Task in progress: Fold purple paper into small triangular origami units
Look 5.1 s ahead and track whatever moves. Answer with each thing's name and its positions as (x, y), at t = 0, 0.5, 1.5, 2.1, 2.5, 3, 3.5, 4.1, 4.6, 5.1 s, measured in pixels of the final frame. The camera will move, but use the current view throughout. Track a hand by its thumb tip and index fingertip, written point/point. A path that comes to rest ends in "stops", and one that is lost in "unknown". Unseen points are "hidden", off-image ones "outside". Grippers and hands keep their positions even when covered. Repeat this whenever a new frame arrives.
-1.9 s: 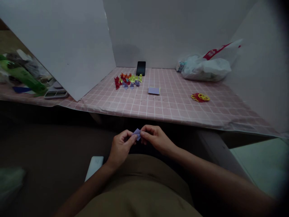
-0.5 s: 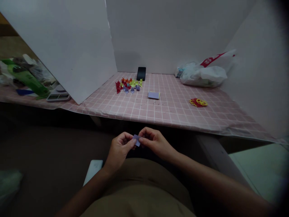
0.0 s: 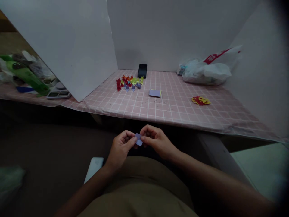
left hand: (138, 138)/(137, 139) (138, 138)/(137, 137) (133, 140)/(135, 134) (136, 140)/(137, 140) (135, 140)/(137, 140) (134, 143)/(134, 140) (133, 141)/(133, 139) (134, 141)/(134, 140) stops
right hand: (139, 138)/(141, 137) (140, 139)/(141, 137) (143, 142)/(139, 145) (143, 143)/(137, 144) (145, 144)/(137, 146) (143, 142)/(139, 140) (141, 141)/(140, 138) (140, 140)/(141, 142) (141, 139)/(141, 143) (139, 139)/(141, 145)

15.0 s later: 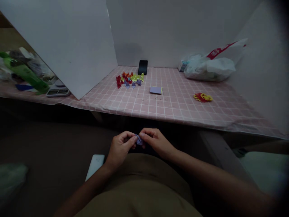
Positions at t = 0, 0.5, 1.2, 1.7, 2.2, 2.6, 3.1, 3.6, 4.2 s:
small folded purple paper: (139, 140) (139, 143) (139, 145) (138, 147) (139, 148) stops
left hand: (137, 137)/(137, 139) (138, 138)/(138, 142) (138, 141)/(138, 144) (138, 142)/(137, 145) (138, 141)/(137, 146) (139, 141)/(137, 145) (138, 141)/(137, 145) (139, 142)/(138, 146) (140, 143)/(139, 147)
right hand: (138, 136)/(141, 142) (138, 137)/(140, 143) (137, 140)/(140, 145) (137, 142)/(140, 146) (136, 143)/(141, 147) (136, 144)/(141, 147) (137, 143)/(140, 146) (138, 144)/(140, 147) (139, 147)/(142, 148)

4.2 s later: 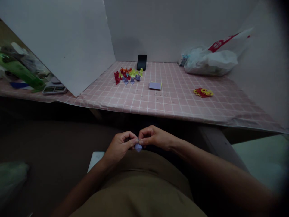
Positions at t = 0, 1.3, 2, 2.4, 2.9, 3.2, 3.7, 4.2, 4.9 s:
small folded purple paper: (138, 146) (136, 141) (135, 136) stops
left hand: (139, 140)/(138, 143) (135, 133)/(134, 138) (134, 134)/(133, 134) stops
right hand: (138, 144)/(141, 145) (135, 142)/(139, 142) (139, 134)/(138, 137) (140, 135)/(136, 139) (141, 135)/(137, 140) (140, 136)/(137, 141) (140, 135)/(137, 139) (135, 136)/(138, 135) (137, 134)/(138, 135)

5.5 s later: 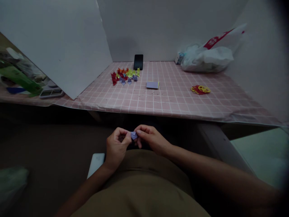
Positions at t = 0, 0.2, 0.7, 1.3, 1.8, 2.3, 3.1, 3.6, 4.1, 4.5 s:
left hand: (131, 133)/(129, 136) (131, 132)/(129, 135) (134, 134)/(133, 136) (134, 134)/(134, 135) (134, 134)/(132, 138) (134, 134)/(133, 141) (134, 134)/(132, 131) (133, 134)/(131, 132) (133, 134)/(130, 132) (133, 135)/(133, 132)

